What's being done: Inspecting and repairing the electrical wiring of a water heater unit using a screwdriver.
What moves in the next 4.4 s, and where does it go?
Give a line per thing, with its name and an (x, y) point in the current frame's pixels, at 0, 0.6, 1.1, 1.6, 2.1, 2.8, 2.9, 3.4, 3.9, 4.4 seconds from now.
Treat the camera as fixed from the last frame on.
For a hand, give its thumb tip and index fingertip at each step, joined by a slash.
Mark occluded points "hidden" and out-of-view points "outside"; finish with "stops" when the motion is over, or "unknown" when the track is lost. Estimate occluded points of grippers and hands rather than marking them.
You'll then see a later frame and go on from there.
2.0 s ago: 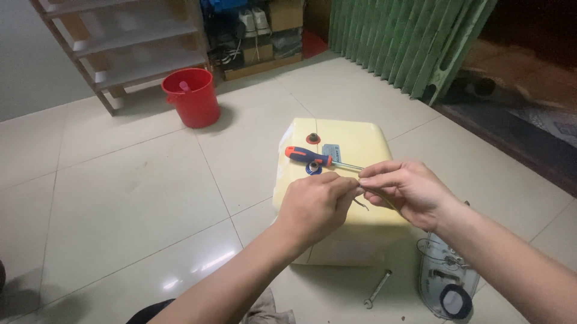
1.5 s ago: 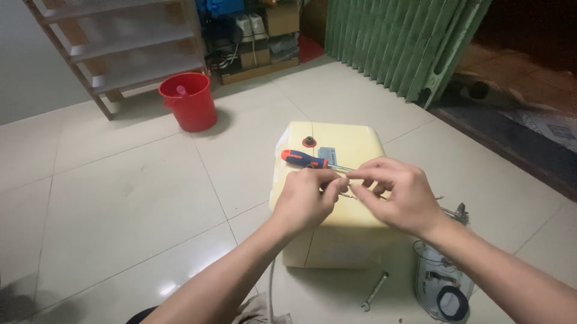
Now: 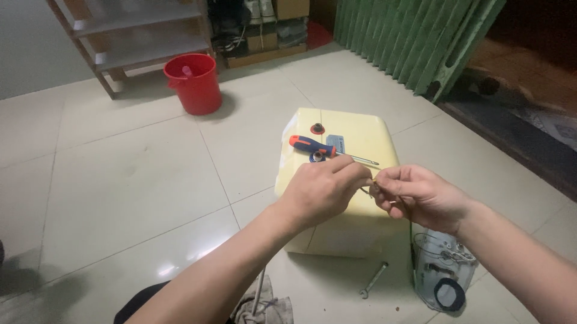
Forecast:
white power cable: (261, 283) (255, 287) (256, 286) (257, 285) (302, 251) (309, 249) (303, 249) (305, 245) (316, 242) (301, 248)
green and yellow ground wire: (408, 221) (409, 216) (406, 230) (402, 226) (383, 188) (362, 190) (362, 190) (366, 187) (441, 176) (442, 166)
left hand: (364, 176)/(363, 176) (362, 174)/(361, 173) (360, 173)/(362, 176) (361, 176)/(356, 176) (351, 184)/(357, 179) (354, 177)/(345, 180) (352, 180)/(334, 174) (355, 181)/(351, 182) (358, 198)/(354, 194) (353, 219)/(348, 203)
right hand: (380, 178)/(375, 192) (374, 175)/(371, 189) (371, 176)/(365, 193) (372, 174)/(361, 191) (374, 179)/(366, 192) (359, 189)/(359, 189) (357, 191)/(361, 192) (361, 185)/(362, 188) (362, 191)/(363, 194) (360, 200)/(361, 203)

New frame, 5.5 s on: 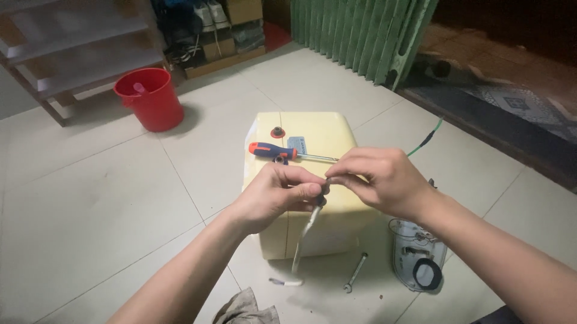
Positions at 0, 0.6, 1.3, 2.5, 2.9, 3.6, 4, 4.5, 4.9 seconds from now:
white power cable: (301, 241) (305, 243) (308, 255) (319, 261) (342, 264) (317, 260) (318, 240) (287, 265) (323, 271)
green and yellow ground wire: (417, 149) (416, 152) (404, 148) (407, 154) (414, 155) (421, 162) (434, 168) (345, 182) (439, 162)
left hand: (323, 191)/(326, 187) (326, 200)/(331, 195) (336, 216)/(330, 209) (333, 208)/(330, 197) (339, 204)/(328, 191) (337, 204)/(331, 193) (337, 195)/(324, 188) (339, 196)/(339, 199) (346, 216)/(340, 210)
right hand: (333, 177)/(328, 177) (334, 180)/(332, 177) (337, 198)/(324, 197) (332, 192)/(321, 195) (333, 184)/(327, 193) (332, 189)/(326, 186) (335, 181)/(331, 179) (354, 179)/(347, 174) (344, 183)/(343, 182)

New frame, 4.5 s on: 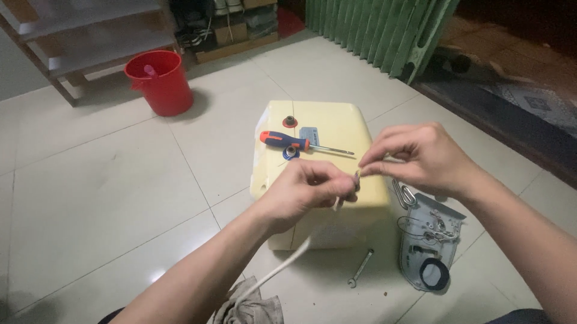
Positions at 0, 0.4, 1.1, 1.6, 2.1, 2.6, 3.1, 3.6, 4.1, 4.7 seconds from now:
white power cable: (296, 255) (333, 262) (323, 243) (367, 230) (360, 235) (363, 240) (362, 244) (351, 247) (362, 260) (370, 256)
green and yellow ground wire: (360, 174) (464, 157) (308, 143) (238, 154) (229, 135) (233, 123) (248, 92) (293, 77) (414, 107) (395, 116)
left hand: (353, 187)/(352, 190) (359, 208)/(352, 202) (325, 163)/(320, 168) (328, 152)/(328, 162) (329, 152)/(326, 131) (334, 153)/(328, 152) (327, 154)/(315, 161) (325, 154)/(333, 141) (343, 173)/(341, 153) (336, 139)/(338, 141)
right hand: (369, 171)/(362, 165) (359, 175)/(358, 173) (342, 162)/(349, 148) (335, 157)/(327, 163) (339, 150)/(331, 164) (338, 157)/(323, 169) (339, 156)/(329, 176) (347, 150)/(340, 185) (346, 159)/(353, 199) (337, 142)/(346, 172)

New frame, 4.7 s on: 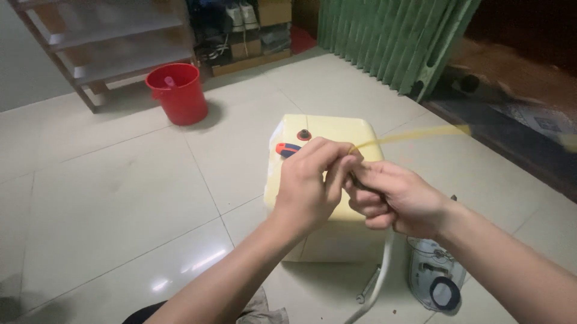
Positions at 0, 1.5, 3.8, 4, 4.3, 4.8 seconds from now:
white power cable: (383, 270) (471, 280) (336, 240) (326, 242) (340, 235) (303, 227)
green and yellow ground wire: (410, 135) (374, 150) (430, 118) (443, 119) (380, 115) (327, 127)
right hand: (353, 158)/(361, 186) (417, 198)/(408, 210) (388, 134)/(381, 135) (396, 135)/(385, 132) (363, 149)/(343, 153) (318, 180)/(324, 204)

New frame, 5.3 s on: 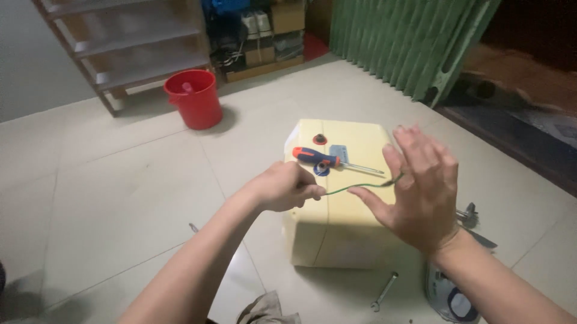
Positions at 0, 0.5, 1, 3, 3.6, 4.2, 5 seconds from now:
white power cable: (194, 229) (208, 236) (220, 242) (249, 240) (248, 244) (264, 251) (267, 253)
green and yellow ground wire: (361, 185) (335, 200) (316, 191) (306, 182) (317, 188) (327, 186) (333, 184)
left hand: (320, 192)/(310, 199) (302, 195)/(289, 206) (277, 181)/(272, 190) (294, 187)/(293, 191) (308, 188)/(303, 201) (315, 185)/(323, 182) (324, 185)/(329, 185)
right hand: (346, 181)/(393, 134) (344, 181)/(363, 138) (345, 200)/(343, 201) outside/(250, 320) (341, 188)/(336, 190) (342, 190)/(344, 196) (342, 189)/(347, 190)

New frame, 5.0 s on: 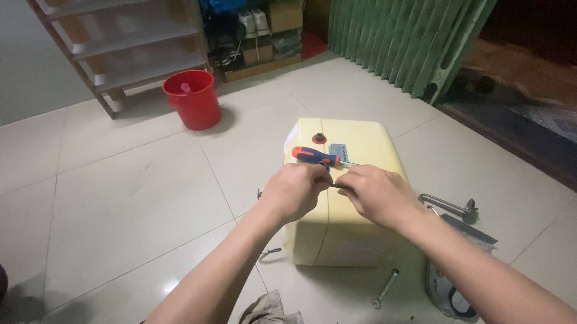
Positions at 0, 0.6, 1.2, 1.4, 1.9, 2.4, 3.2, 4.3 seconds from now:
white power cable: (266, 255) (258, 237) (253, 233) (240, 238) (241, 254) (244, 262) (246, 267) (249, 270)
green and yellow ground wire: (332, 184) (324, 200) (273, 195) (272, 200) (222, 209) (220, 230) (285, 203) (288, 202)
left hand: (323, 185)/(327, 185) (312, 197)/(317, 199) (278, 202)/(285, 201) (268, 201)/(276, 199) (283, 204)/(287, 201) (288, 206)/(294, 204) (278, 200)/(281, 201) (282, 210)/(278, 203)
right hand: (340, 189)/(346, 190) (340, 199)/(348, 201) (351, 210)/(346, 198) (356, 221)/(344, 200) (373, 214)/(360, 190) (382, 208)/(401, 185) (382, 197)/(405, 198) (381, 198)/(402, 200)

